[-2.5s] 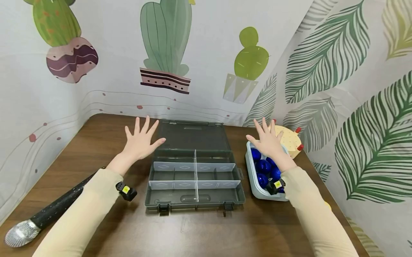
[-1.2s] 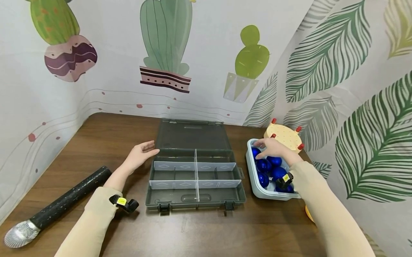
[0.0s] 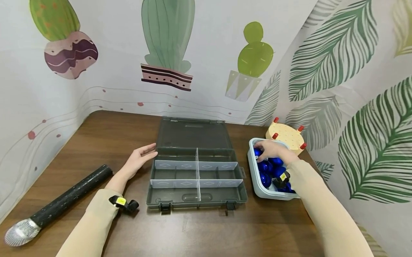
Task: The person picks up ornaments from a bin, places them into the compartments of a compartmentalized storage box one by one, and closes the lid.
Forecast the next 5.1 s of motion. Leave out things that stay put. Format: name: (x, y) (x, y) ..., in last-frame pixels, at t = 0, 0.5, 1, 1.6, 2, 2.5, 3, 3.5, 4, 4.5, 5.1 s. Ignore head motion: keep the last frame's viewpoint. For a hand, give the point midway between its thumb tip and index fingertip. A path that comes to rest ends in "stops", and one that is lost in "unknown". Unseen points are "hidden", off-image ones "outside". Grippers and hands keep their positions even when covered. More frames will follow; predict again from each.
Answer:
blue ball ornament: (257, 153) (259, 151) (265, 142) (239, 126) (209, 127) (185, 144) (180, 151) (178, 153) (177, 154) stops
right hand: (257, 154) (258, 151) (265, 141) (240, 125) (210, 127) (184, 143) (178, 151) (176, 153) (177, 154) (185, 144) (239, 131)

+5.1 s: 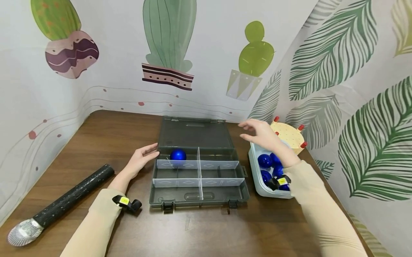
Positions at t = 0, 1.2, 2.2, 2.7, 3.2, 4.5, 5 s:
blue ball ornament: (265, 161) (265, 161) (265, 159) (268, 149) (256, 134) (219, 149) (219, 152)
right hand: (240, 131) (264, 159) (264, 162) (266, 149) (254, 134) (218, 149) (216, 153)

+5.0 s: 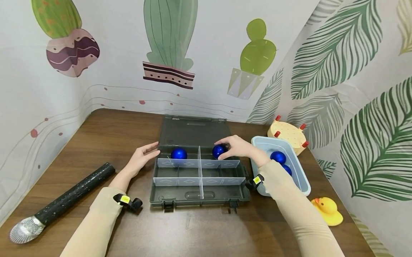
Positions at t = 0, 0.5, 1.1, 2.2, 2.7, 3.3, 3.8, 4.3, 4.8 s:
blue ball ornament: (278, 157) (278, 157) (278, 157) (278, 157) (278, 157) (276, 157) (274, 157) (275, 155) (275, 147)
right hand: (217, 152) (217, 153) (219, 143) (276, 141) (275, 152) (274, 158) (273, 160) (272, 157) (272, 148)

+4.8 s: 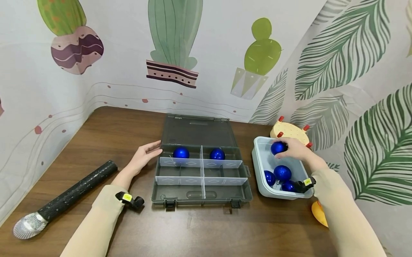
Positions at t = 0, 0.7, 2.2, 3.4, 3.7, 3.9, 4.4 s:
blue ball ornament: (279, 148) (256, 130) (173, 155) (171, 167) stops
right hand: (275, 149) (253, 130) (168, 156) (166, 169) (166, 169) (166, 169) (178, 149)

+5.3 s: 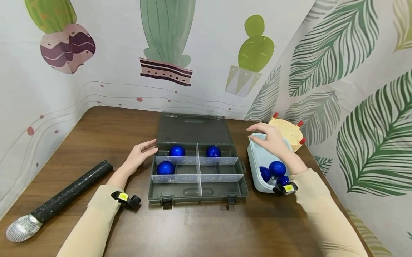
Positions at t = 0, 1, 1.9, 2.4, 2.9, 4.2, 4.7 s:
blue glitter ball ornament: (277, 168) (277, 168) (277, 168) (277, 165) (278, 153) (212, 136) (192, 151)
right hand: (249, 133) (273, 162) (274, 170) (274, 167) (273, 153) (207, 136) (186, 153)

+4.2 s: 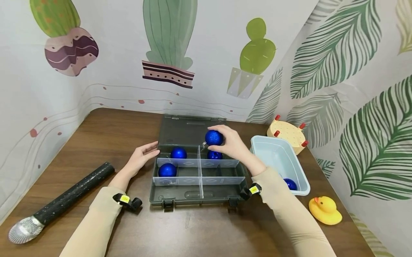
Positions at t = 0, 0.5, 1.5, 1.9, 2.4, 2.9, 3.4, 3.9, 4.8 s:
blue glitter ball ornament: (214, 138) (194, 153) (189, 167) (189, 168) stops
right hand: (208, 138) (188, 155) (183, 169) (184, 171) (185, 171) (185, 171) (195, 157) (231, 143) (267, 163)

